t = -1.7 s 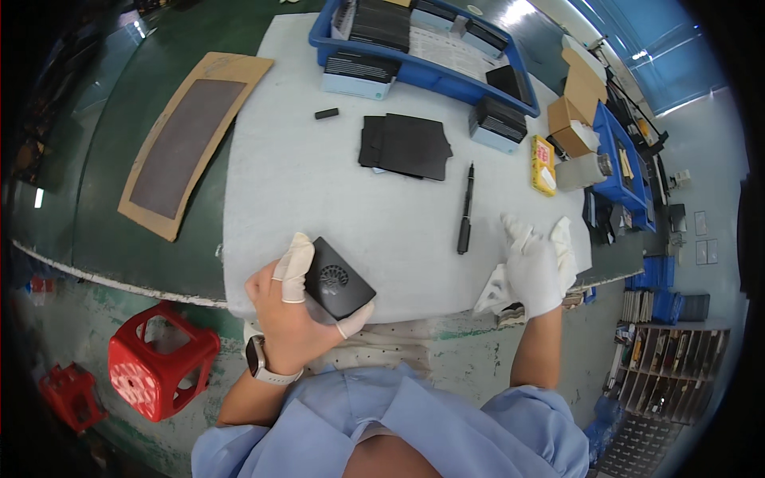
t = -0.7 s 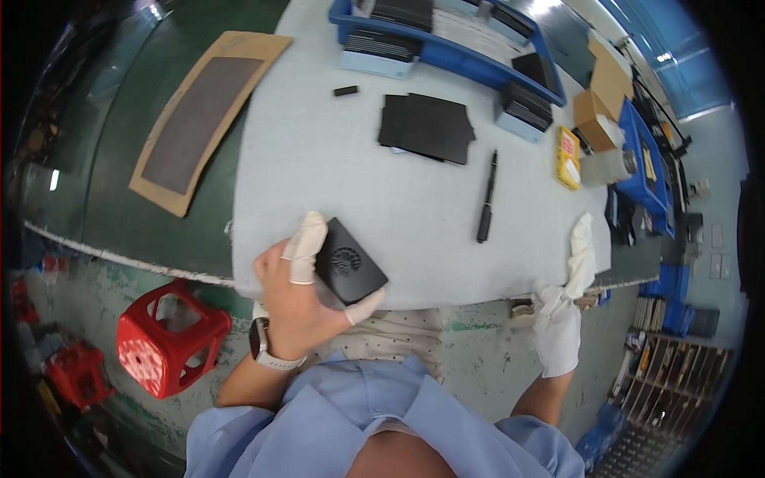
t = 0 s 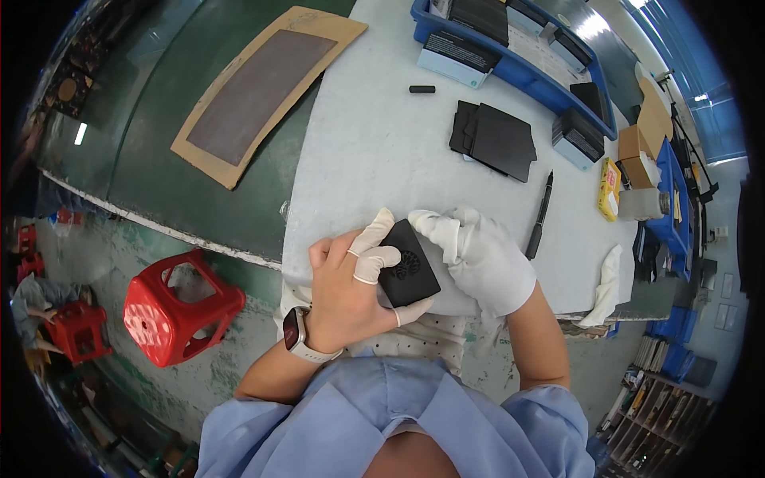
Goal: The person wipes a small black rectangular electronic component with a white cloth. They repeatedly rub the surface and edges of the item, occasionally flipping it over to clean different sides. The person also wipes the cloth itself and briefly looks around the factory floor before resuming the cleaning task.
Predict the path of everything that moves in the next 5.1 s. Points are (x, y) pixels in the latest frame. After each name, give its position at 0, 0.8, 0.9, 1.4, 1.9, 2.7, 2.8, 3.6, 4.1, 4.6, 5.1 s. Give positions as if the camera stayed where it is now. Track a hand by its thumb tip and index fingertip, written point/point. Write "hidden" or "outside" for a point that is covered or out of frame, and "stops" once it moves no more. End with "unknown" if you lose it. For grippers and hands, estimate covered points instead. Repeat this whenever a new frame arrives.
stained white wiping cloth: (445, 235) (438, 240) (439, 241) (433, 237) (440, 235) (436, 241) (439, 239) (430, 250) (434, 249) (432, 253) (436, 261)
right hand: (445, 242)/(417, 217) (437, 250)/(417, 222) (439, 252)/(417, 223) (433, 248)/(416, 216) (435, 257)/(422, 211) (428, 280)/(423, 214) (428, 281)/(424, 213) (424, 280)/(422, 222) (430, 265)/(423, 226) (428, 268)/(424, 232) (437, 269)/(430, 239)

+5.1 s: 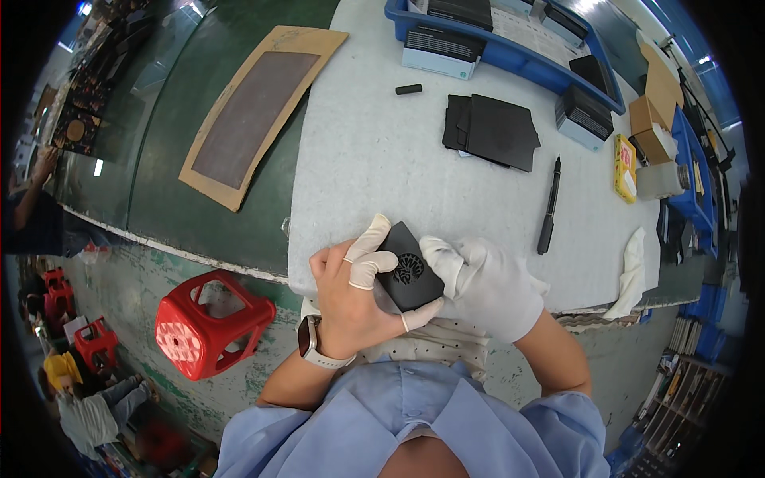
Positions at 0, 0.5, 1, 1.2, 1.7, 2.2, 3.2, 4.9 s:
stained white wiping cloth: (443, 263) (494, 275) (506, 312) (504, 304) (503, 305) (503, 300) (532, 330) (674, 274)
left hand: (427, 297)/(391, 263) (439, 297)/(419, 234) (429, 303)/(453, 283) (454, 326)/(471, 299) (448, 296)/(460, 269) (470, 286)/(474, 256) (518, 380)/(532, 340) (422, 307)/(413, 242)
right hand: (446, 271)/(435, 241) (518, 267)/(475, 251) (563, 252)/(507, 242) (551, 263)/(499, 247) (553, 271)/(520, 259) (612, 194)/(570, 214) (511, 391)/(486, 272) (700, 227)/(701, 208)

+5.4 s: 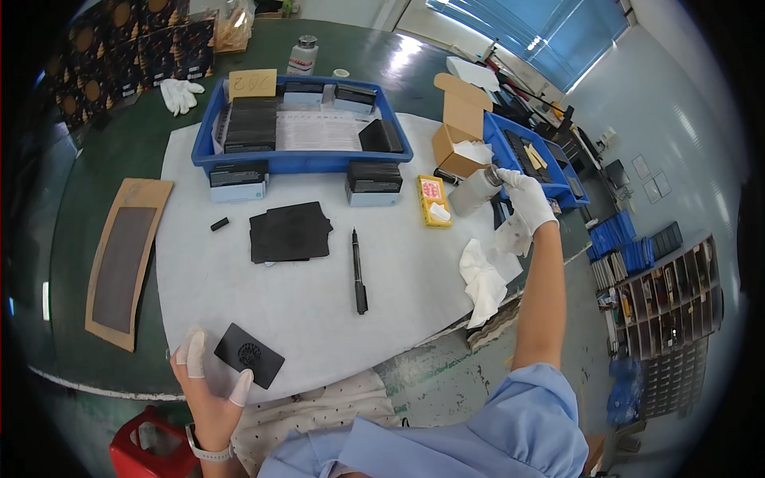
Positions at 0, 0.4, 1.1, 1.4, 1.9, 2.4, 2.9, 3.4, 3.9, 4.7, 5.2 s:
stained white wiping cloth: (510, 233) (510, 231) (512, 303) (481, 297) (493, 307) (397, 343) (285, 330) (290, 334) (295, 344) (293, 345) (300, 350)
left hand: (245, 376)/(199, 333) (243, 374)/(205, 333) (287, 383)/(227, 330) (295, 387)/(230, 328) (299, 391)/(240, 331) (295, 385)/(233, 332) (297, 382)/(252, 353) stops
right hand: (503, 178)/(495, 174) (505, 185)/(496, 172) (510, 263)/(501, 244) (488, 286)/(485, 282) (492, 285)/(492, 273) (389, 350)/(371, 327) (303, 338)/(264, 321) (305, 343)/(269, 325) (309, 349)/(276, 337) (308, 359)/(275, 334) (313, 358)/(282, 338)

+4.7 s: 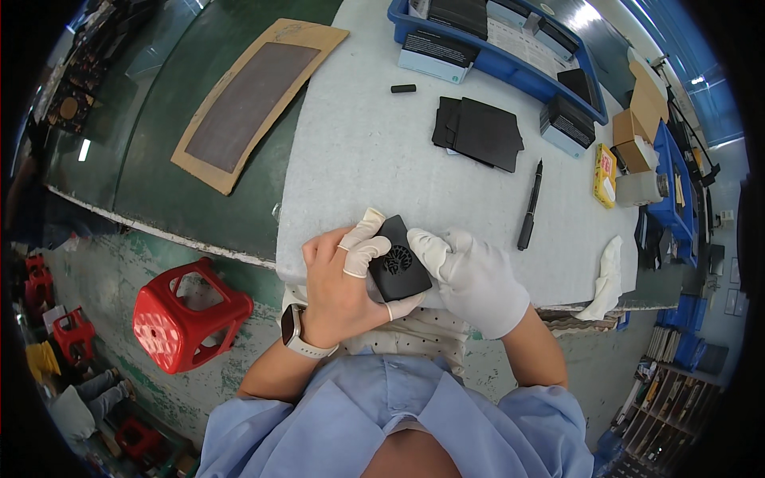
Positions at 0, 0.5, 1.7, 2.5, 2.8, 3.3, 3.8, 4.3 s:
black rectangular plate with tree emblem: (397, 259) (397, 259) (397, 258) (396, 258) (397, 257) (397, 256) (397, 255) (370, 235)
stained white wiping cloth: (429, 251) (435, 260) (447, 279) (443, 287) (454, 295) (450, 293) (476, 280) (427, 234)
left hand: (409, 291)/(387, 241) (412, 292)/(387, 242) (409, 290)/(386, 242) (409, 287)/(384, 243) (411, 289)/(385, 244) (411, 288)/(385, 244) (411, 284)/(380, 242) (401, 259)/(350, 225)
right hand: (435, 272)/(416, 231) (443, 274)/(423, 239) (453, 296)/(436, 256) (450, 295)/(437, 262) (458, 306)/(446, 273) (453, 302)/(445, 266) (481, 294)/(470, 256) (400, 239)/(403, 199)

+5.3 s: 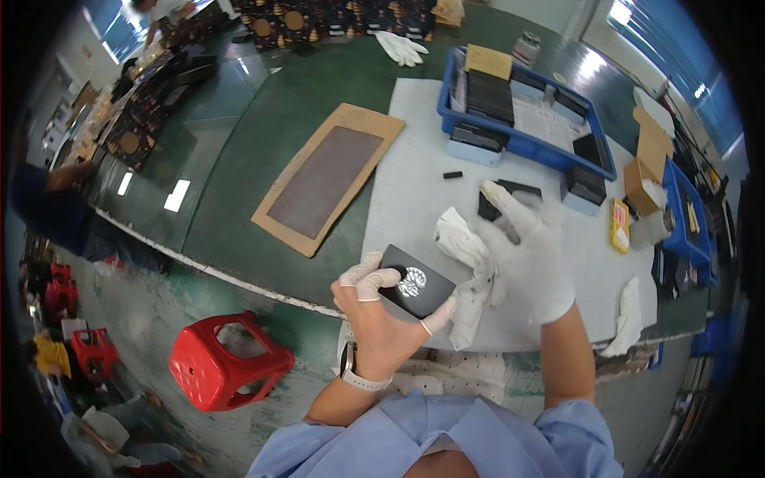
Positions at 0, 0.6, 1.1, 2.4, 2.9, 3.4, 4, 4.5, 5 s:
black rectangular plate with tree emblem: (414, 282) (457, 316) (396, 351) (343, 355) (336, 343) (342, 355) hidden hidden (362, 371)
left hand: (443, 299)/(394, 277) (481, 325)/(439, 297) (436, 362)/(372, 339) (375, 363)/(322, 335) (368, 357)/(312, 331) (380, 363)/(318, 332) (378, 360)/(354, 341) (389, 370)/(346, 337) (394, 379)/(337, 346)
right hand: (478, 236)/(489, 195) (456, 280)/(447, 245) (402, 332)/(382, 280) (340, 313)/(318, 284) (345, 345)/(325, 302) (342, 318)/(329, 286) (342, 301)/(328, 288) (347, 305)/(327, 281) (360, 323)/(339, 292)

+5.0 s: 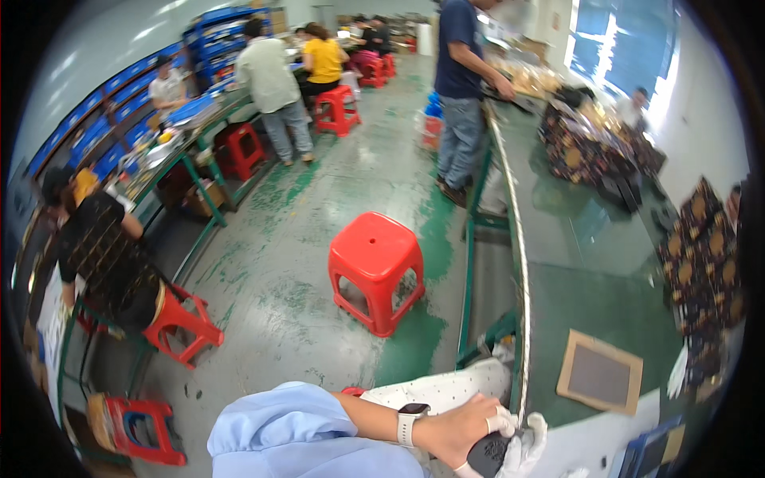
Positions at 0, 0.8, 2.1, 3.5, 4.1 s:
black rectangular plate with tree emblem: (489, 453) (499, 416) (506, 431) (525, 420) (497, 430)
left hand: (481, 476)/(512, 432) (486, 444)/(506, 396) (476, 457)/(515, 381) (476, 448)/(505, 398) (469, 451)/(509, 416)
right hand: (517, 438)/(535, 415) (524, 452)/(547, 441) (512, 433)/(546, 417) (544, 429)/(561, 420) (531, 426)/(550, 420)

